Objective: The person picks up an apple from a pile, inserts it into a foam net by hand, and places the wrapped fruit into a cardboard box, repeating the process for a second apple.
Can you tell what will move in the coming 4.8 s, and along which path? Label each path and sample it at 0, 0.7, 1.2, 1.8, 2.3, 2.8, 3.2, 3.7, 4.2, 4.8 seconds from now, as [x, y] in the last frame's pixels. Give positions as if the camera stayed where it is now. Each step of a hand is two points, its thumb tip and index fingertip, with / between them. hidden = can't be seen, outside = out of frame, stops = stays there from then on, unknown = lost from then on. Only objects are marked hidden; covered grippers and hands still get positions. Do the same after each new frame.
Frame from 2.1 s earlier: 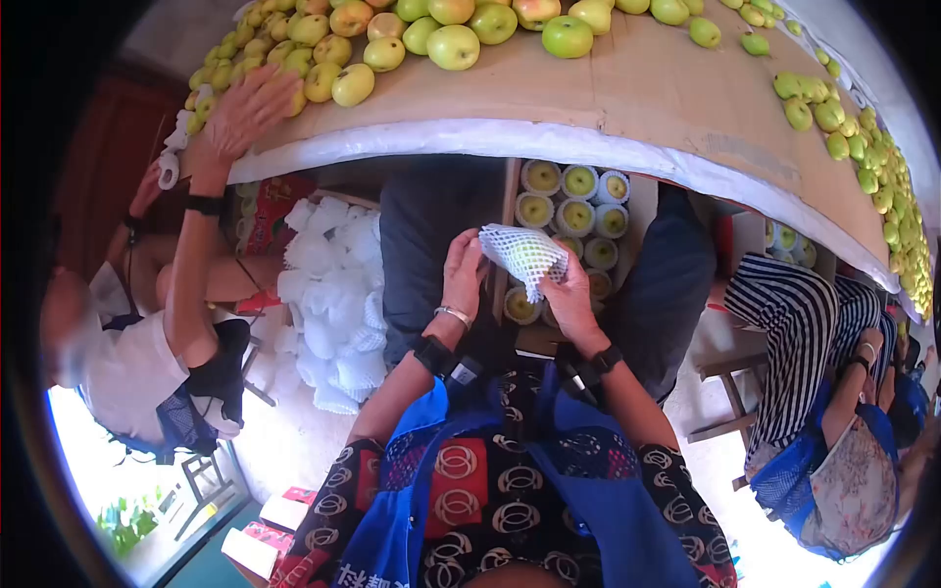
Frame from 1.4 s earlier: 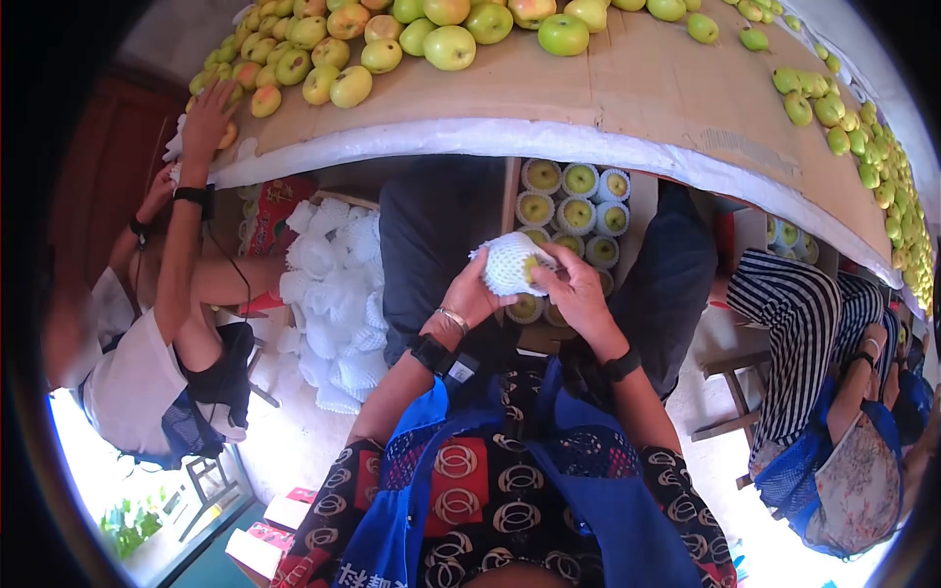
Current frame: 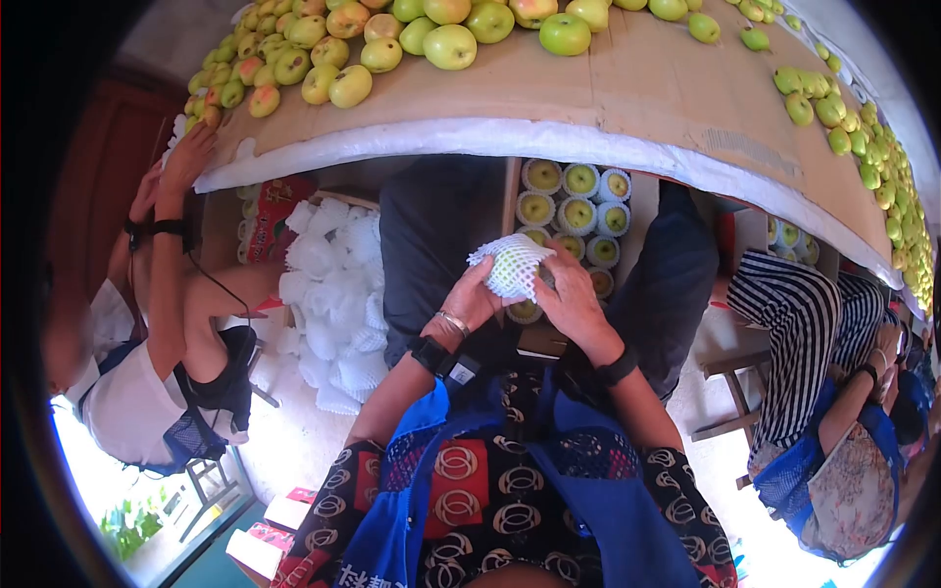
yellow-green apple: [515, 269] [500, 259] [501, 267] [531, 267] [514, 281] [510, 277] [501, 279] [497, 281] [505, 281] [519, 283]
white foam net: [512, 268] [503, 262] [504, 270] [526, 269] [512, 284] [508, 280] [501, 282] [499, 282] [506, 280] [519, 285]
left hand: [485, 251]/[515, 247] [465, 245]/[503, 241] [467, 248]/[503, 241] [463, 239]/[492, 231] [481, 253]/[505, 251] [480, 246]/[515, 240] [475, 248]/[509, 248] [474, 251]/[504, 250] [477, 248]/[505, 251] [499, 257]/[510, 261]
right hand: [527, 285]/[542, 258] [535, 283]/[533, 269] [521, 306]/[553, 226] [509, 297]/[541, 230] [499, 315]/[506, 259] [501, 305]/[517, 241] [523, 310]/[508, 284] [519, 304]/[516, 295] [530, 295]/[533, 282] [519, 300]/[526, 258]

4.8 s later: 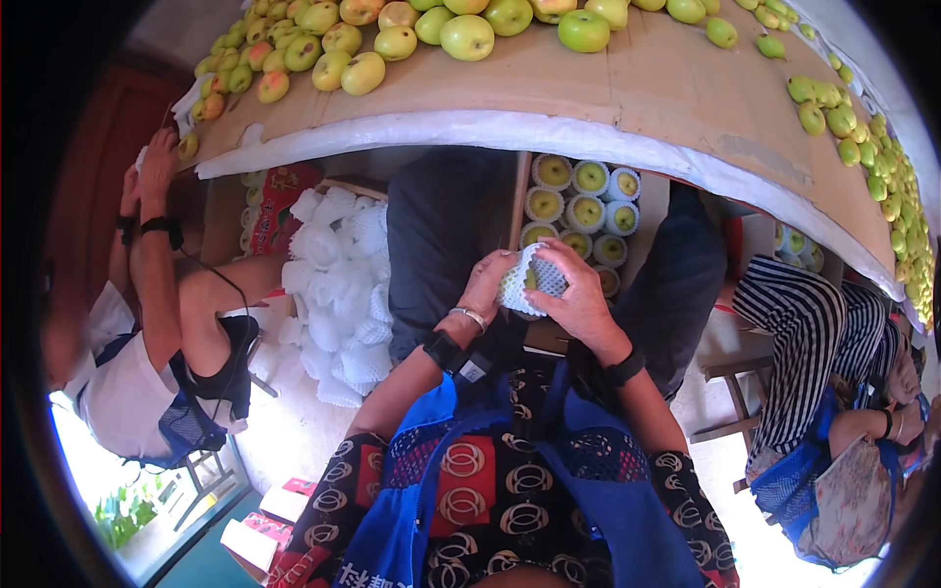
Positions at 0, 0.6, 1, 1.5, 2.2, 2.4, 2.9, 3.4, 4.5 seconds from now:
yellow-green apple: [529, 279] [527, 278] [522, 274] [513, 263] [513, 258] [507, 252] [514, 255] [504, 251] [503, 264]
white foam net: [529, 281] [523, 278] [520, 278] [513, 268] [508, 265] [504, 260] [508, 261] [503, 260] [499, 268]
left hand: [510, 252]/[521, 257] [508, 252]/[529, 254] [502, 251]/[527, 242] [487, 244]/[521, 241] [485, 243]/[511, 240] [477, 238]/[505, 231] [490, 242]/[500, 233] [469, 239]/[497, 229] [480, 253]/[499, 244]
right hand: [530, 296]/[539, 254] [521, 287]/[534, 252] [546, 264]/[544, 258] [551, 269]/[548, 259] [530, 289]/[531, 277] [523, 299]/[525, 287] [518, 288]/[525, 278] [526, 298]/[539, 282] [487, 301]/[531, 230]

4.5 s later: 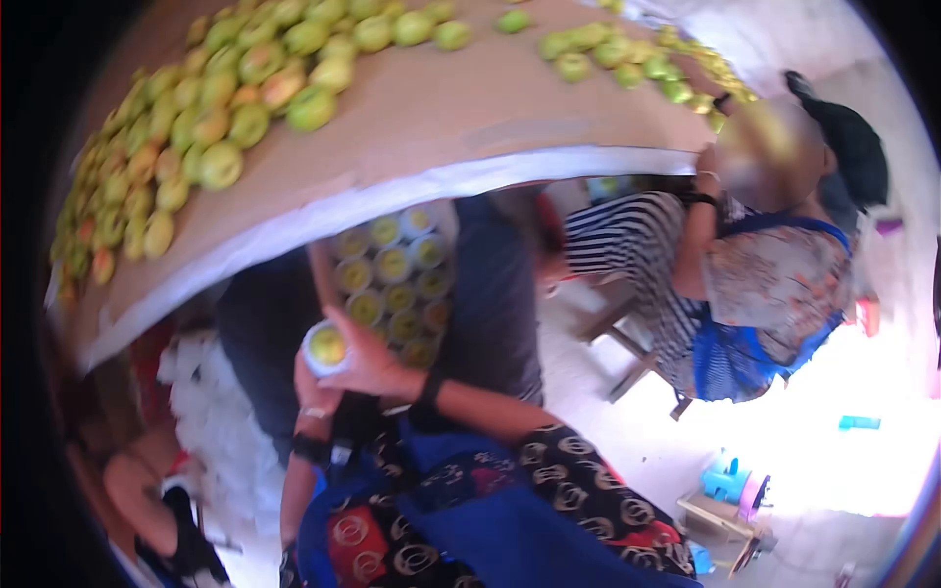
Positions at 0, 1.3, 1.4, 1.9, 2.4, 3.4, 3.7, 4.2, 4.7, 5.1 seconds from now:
yellow-green apple: [328, 347] [337, 341] [334, 335] [345, 342] [347, 346] [326, 341] [327, 337] [338, 338] [341, 341] [342, 344]
white foam net: [326, 351] [337, 342] [337, 337] [344, 342] [349, 350] [331, 342] [329, 339] [338, 339] [338, 344] [340, 347]
left hand: [310, 346]/[322, 331] [331, 334]/[339, 324] [322, 336]/[331, 325] [348, 340]/[346, 324] [325, 329]/[341, 324] [299, 326]/[321, 318] [300, 325]/[322, 317] [308, 325]/[337, 319] [319, 334]/[329, 320] [318, 335]/[332, 326]
right hand: [325, 385]/[331, 306] [344, 369]/[339, 301] [338, 351]/[348, 282] [356, 318]/[343, 321] [352, 314]/[339, 321] [368, 277]/[365, 269] [341, 333]/[345, 326] [339, 340]/[342, 325] [346, 368]/[326, 314] [346, 368]/[327, 317]

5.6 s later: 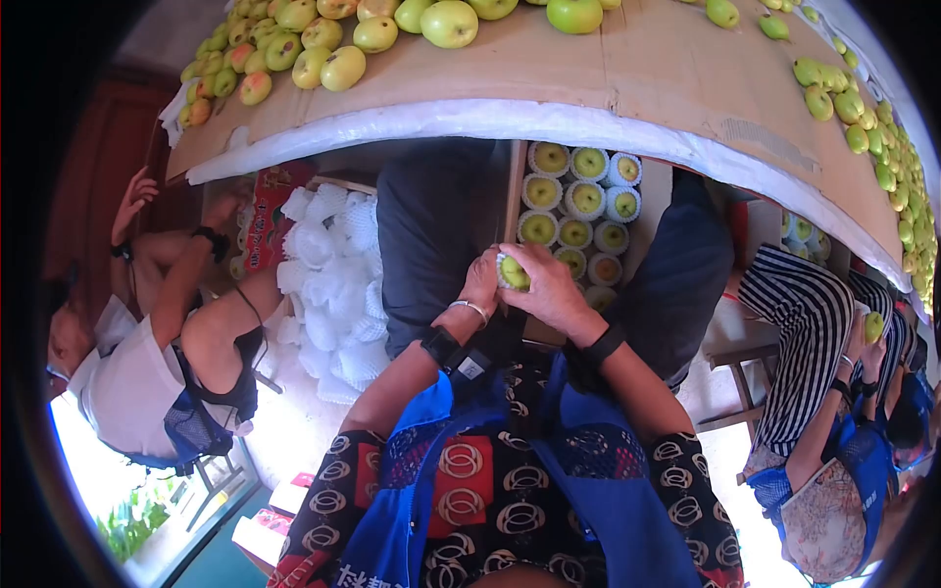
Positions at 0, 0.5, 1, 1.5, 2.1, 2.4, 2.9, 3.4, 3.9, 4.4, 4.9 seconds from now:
yellow-green apple: [513, 270] [574, 233] [552, 257] [537, 259] hidden hidden hidden hidden hidden hidden [529, 297]
white foam net: [507, 272] [570, 240] [551, 260] [537, 263] hidden hidden hidden hidden hidden hidden [530, 299]
left hand: [504, 258]/[509, 252] [514, 249]/[529, 255] [539, 313]/[555, 286] [547, 311]/[552, 277] [548, 306]/[547, 283] [547, 306]/[547, 290] [548, 305]/[543, 291] [538, 307]/[539, 299] [540, 292]/[536, 290] [535, 272]/[532, 270] [512, 215]/[521, 208]
right hand: [505, 294]/[506, 246] [560, 236]/[577, 212] [546, 248]/[545, 253] [531, 248]/[537, 252] [523, 261]/[547, 244] [519, 266]/[543, 245] [523, 270]/[537, 243] [526, 266]/[539, 241] [555, 257]/[557, 254] [533, 265]/[539, 255] [654, 214]/[645, 202]

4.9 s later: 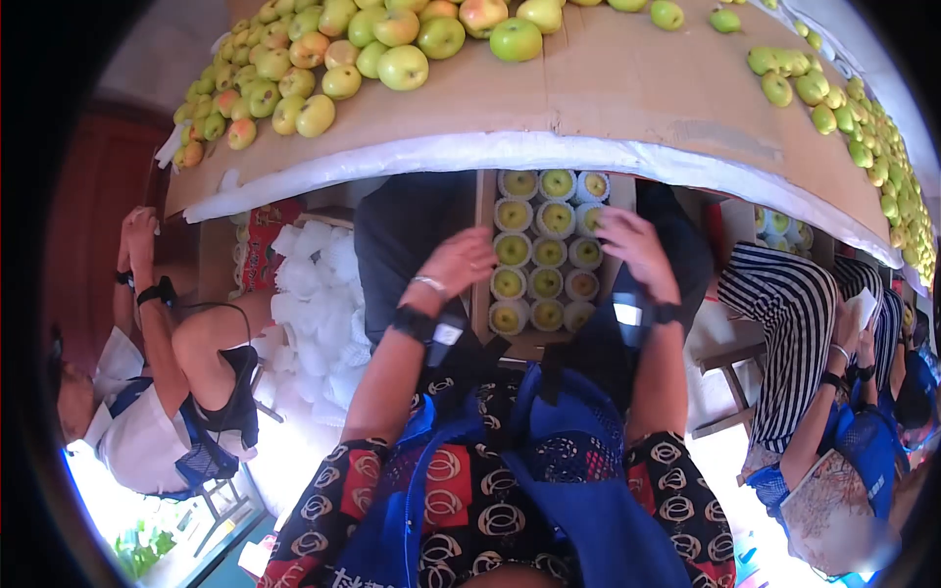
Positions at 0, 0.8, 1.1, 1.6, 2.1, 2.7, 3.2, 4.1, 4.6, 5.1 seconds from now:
left hand: [476, 239]/[486, 232] [440, 282]/[418, 241] [440, 279]/[413, 241] [455, 264]/[437, 221] unknown
right hand: [610, 225]/[602, 214] [703, 267]/[699, 245] [695, 258]/[689, 239] [712, 267]/[708, 248] [709, 249]/[702, 233] [699, 248]/[694, 237] [557, 306]/[560, 304] [563, 314]/[564, 304] [565, 319]/[558, 307] [566, 317]/[564, 312]

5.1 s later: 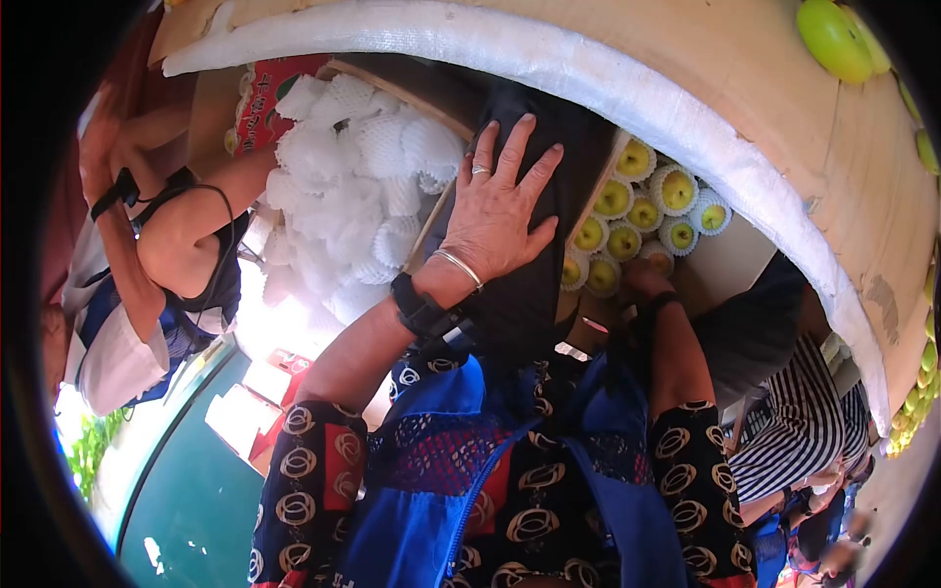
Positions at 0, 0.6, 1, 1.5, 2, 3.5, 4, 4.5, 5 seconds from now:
white foam net: hidden hidden hidden hidden hidden [333, 316] [327, 318] [291, 344] [597, 321]
right hand: [624, 288]/[624, 278] [622, 295]/[620, 280] [619, 284]/[623, 275] [658, 282]/[653, 277] [628, 306]/[632, 290] [803, 318]/[799, 282] [806, 315]/[801, 280] [798, 320]/[797, 283] [584, 338]/[586, 314]

